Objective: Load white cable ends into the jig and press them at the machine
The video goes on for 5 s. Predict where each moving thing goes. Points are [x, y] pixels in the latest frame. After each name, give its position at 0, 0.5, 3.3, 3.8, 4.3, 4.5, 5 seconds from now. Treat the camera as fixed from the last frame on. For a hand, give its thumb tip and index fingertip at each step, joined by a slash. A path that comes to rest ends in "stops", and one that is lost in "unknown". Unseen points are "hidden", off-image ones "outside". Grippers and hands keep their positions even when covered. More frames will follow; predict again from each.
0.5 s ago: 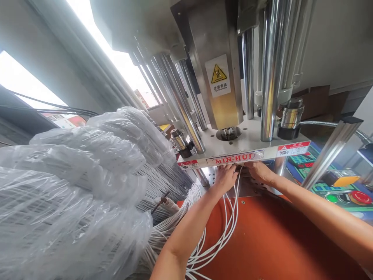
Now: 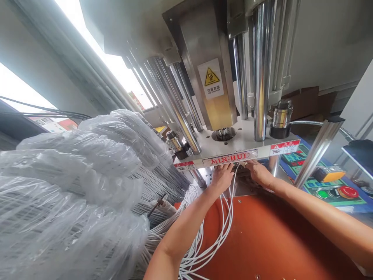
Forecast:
left hand: [234, 174]/[235, 165] [228, 197]/[228, 187] outside outside outside outside outside
right hand: [251, 172]/[241, 170] [250, 172]/[235, 162] unknown

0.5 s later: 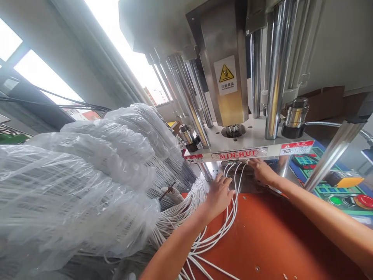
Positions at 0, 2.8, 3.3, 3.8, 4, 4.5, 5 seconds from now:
small bunch of white cables: [232, 183] [237, 193] stops
thick bundle of white cables: hidden outside outside outside outside outside [281, 271]
left hand: [233, 191]/[234, 182] outside outside outside outside outside outside

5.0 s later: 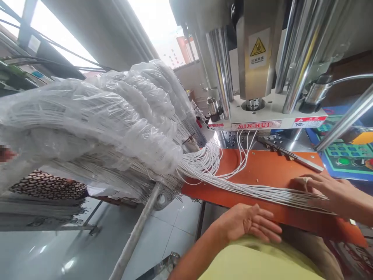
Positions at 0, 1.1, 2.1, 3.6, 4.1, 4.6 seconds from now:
thick bundle of white cables: [268, 194] [249, 186] [264, 182] [281, 186] stops
left hand: [256, 202]/[274, 219] [229, 169]/[228, 173] [222, 180]/[223, 184] [285, 167]/[281, 172] [288, 167]/[281, 174] [289, 166]/[281, 174]
right hand: [308, 194]/[299, 179] [254, 176]/[248, 171] [316, 181]/[323, 194] [301, 174]/[291, 160] unknown

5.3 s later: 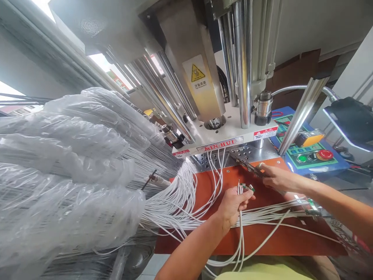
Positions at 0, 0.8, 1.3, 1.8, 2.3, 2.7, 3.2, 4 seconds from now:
small bunch of white cables: [241, 219] [243, 223] [248, 226] [248, 229] [248, 230] [246, 225] [241, 224] [247, 221]
left hand: [255, 192]/[250, 193] [261, 191]/[258, 194] [259, 191]/[254, 192] [257, 191]/[254, 193] [257, 190]/[254, 192] [250, 187]/[250, 190] [249, 186]/[244, 185] [262, 190]/[256, 192]
right hand: [265, 181]/[260, 177] [262, 186]/[256, 182] [261, 186]/[254, 181] [260, 186]/[259, 185] [259, 187]/[256, 186] [256, 191]/[255, 183] [256, 186]/[252, 183] [262, 186]/[254, 181]

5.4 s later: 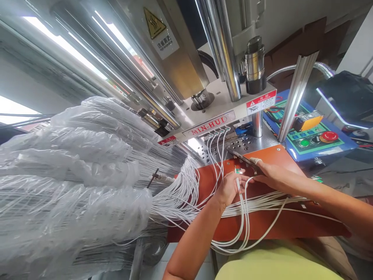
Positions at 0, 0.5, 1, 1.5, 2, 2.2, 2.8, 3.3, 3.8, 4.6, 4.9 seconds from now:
small bunch of white cables: [244, 208] [240, 207] [241, 204] [241, 202] [240, 200] [238, 199] [238, 199] [237, 199] [237, 198] stops
left hand: [243, 174]/[245, 173] [236, 171]/[239, 171] [245, 173]/[244, 173] [248, 172]/[249, 173] [244, 167]/[244, 167] [239, 161]/[239, 159] [240, 166]/[243, 166] [240, 167]/[244, 165] [235, 159]/[235, 157] [233, 162]/[235, 161] [234, 160]/[237, 160]

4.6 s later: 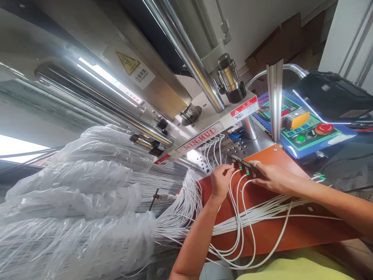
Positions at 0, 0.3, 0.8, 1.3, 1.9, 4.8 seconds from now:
long metal jig bar: [246, 165] [246, 165] [250, 168] [253, 170] [255, 172] [256, 176]
small bunch of white cables: [213, 156] [213, 156] [213, 156] [213, 156] [213, 156] [221, 177]
small bunch of white cables: [239, 207] [239, 207] [239, 207] [242, 208] [244, 208] [243, 199]
left hand: [232, 170]/[233, 169] [233, 168]/[236, 167] [232, 166]/[237, 167] [243, 172]/[245, 158] [246, 172]/[246, 159] [222, 153]/[225, 163]

